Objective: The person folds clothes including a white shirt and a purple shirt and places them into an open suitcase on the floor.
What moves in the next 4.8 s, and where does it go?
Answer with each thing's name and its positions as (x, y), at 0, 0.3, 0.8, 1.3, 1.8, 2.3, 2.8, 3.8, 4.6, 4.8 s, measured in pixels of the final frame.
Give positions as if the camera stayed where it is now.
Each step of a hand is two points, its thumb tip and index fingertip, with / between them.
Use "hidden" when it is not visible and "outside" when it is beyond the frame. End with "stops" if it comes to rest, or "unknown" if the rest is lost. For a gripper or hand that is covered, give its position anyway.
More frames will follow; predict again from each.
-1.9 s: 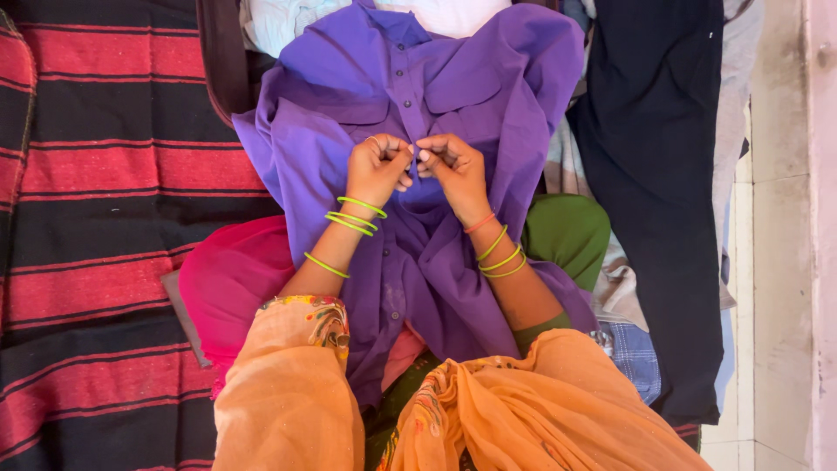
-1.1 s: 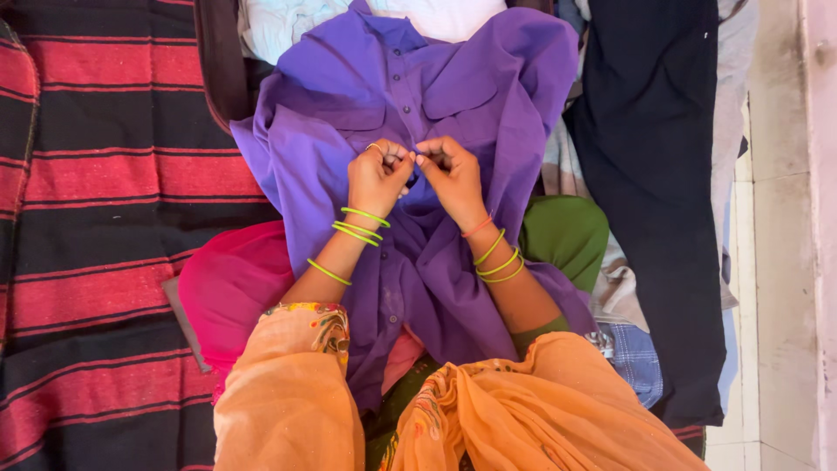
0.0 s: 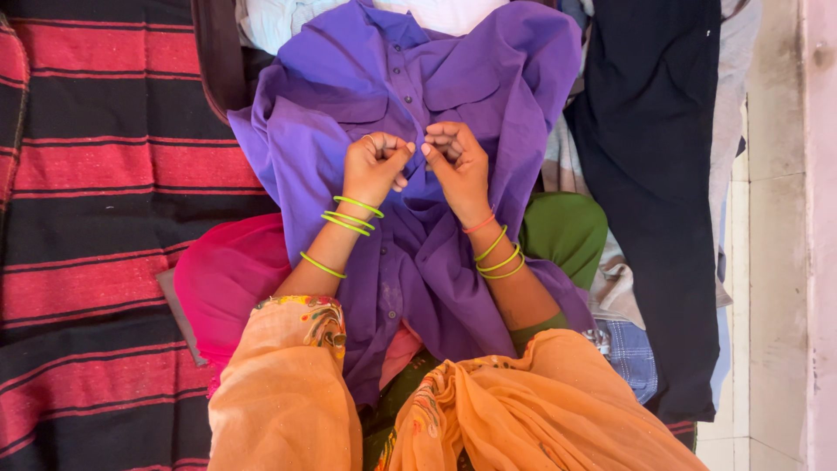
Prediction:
purple button-up shirt: (418, 179) (419, 179) (418, 179) (419, 179) (416, 178) (414, 177) (413, 172) (410, 168) (417, 155) (417, 155)
left hand: (411, 144)/(407, 153) (412, 146)/(409, 154) (412, 147)/(409, 154) (412, 149)/(409, 155) (409, 145)/(409, 153) (409, 144)/(408, 154) (388, 136)/(388, 134) (390, 201)/(386, 188) (405, 186)/(399, 188) (402, 187)/(396, 189)
right hand: (426, 147)/(432, 131) (426, 147)/(433, 129) (426, 148)/(432, 128) (426, 148)/(431, 127) (422, 155)/(428, 125) (418, 156)/(425, 126) (442, 146)/(447, 130) (421, 199)/(422, 193) (420, 187)/(427, 184) (417, 191)/(425, 187)

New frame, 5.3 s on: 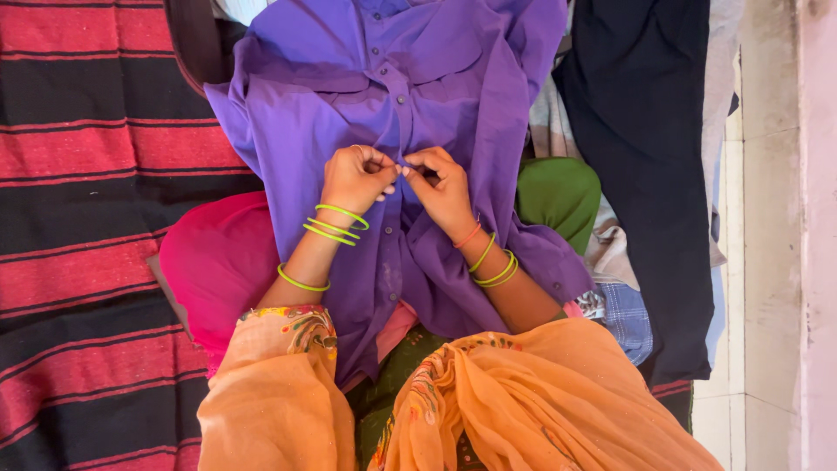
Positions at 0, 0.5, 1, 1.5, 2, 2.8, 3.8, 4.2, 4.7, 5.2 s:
purple button-up shirt: (405, 132) (404, 130) (405, 131) (406, 130) (404, 132) (402, 132) (394, 139) (391, 135) (380, 81) (372, 105)
left hand: (397, 166)/(392, 169) (394, 164)/(392, 166) (395, 164)/(395, 165) (394, 165)/(396, 163) (396, 162)/(397, 163) (395, 159)/(397, 162) (294, 142)/(256, 145) (289, 149)/(254, 124) (217, 65)/(162, 5) (373, 292)/(361, 231)
right hand: (406, 169)/(407, 161) (407, 167)/(405, 159) (414, 168)/(405, 159) (408, 172)/(407, 161) (407, 171)/(408, 159) (406, 172)/(410, 156) (489, 132)/(551, 82) (504, 116)/(523, 53) (553, 19)/outside (461, 246)/(449, 185)

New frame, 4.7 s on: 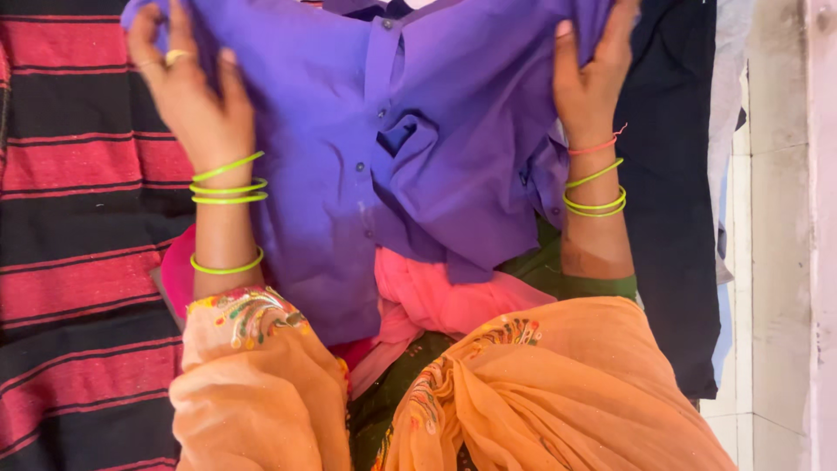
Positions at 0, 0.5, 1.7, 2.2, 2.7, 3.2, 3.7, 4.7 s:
purple button-up shirt: (387, 85) (379, 109) (394, 123) stops
left hand: (228, 68)/(176, 10) (376, 294)/(366, 233) (369, 194)/(365, 189) (368, 194)/(369, 191) (364, 188)/(364, 186) (375, 201)/(363, 199) (369, 208)/(372, 200) (387, 206)/(381, 196)
right hand: (558, 26)/outside (464, 249)/(453, 188) (424, 195)/(429, 169) (423, 214)/(435, 196) (416, 215)/(420, 212) (391, 216)/(393, 207) (391, 216)/(396, 206) (398, 210)/(398, 201)

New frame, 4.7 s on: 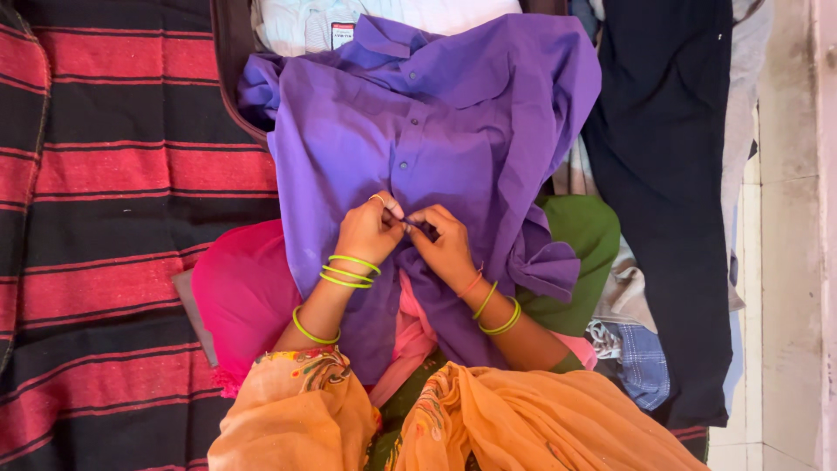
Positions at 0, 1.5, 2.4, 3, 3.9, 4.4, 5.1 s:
left hand: (401, 225)/(395, 215) (403, 229)/(396, 221) (412, 229)/(401, 213) (413, 217)/(406, 193) (328, 181)/(261, 136) (324, 203)/(283, 168) (297, 215)/(318, 203)
right hand: (411, 229)/(411, 220) (423, 236)/(412, 226) (416, 231)/(419, 225) (423, 227)/(426, 215) (516, 185)/(568, 149) (580, 174)/(608, 142) (559, 219)/(573, 187)

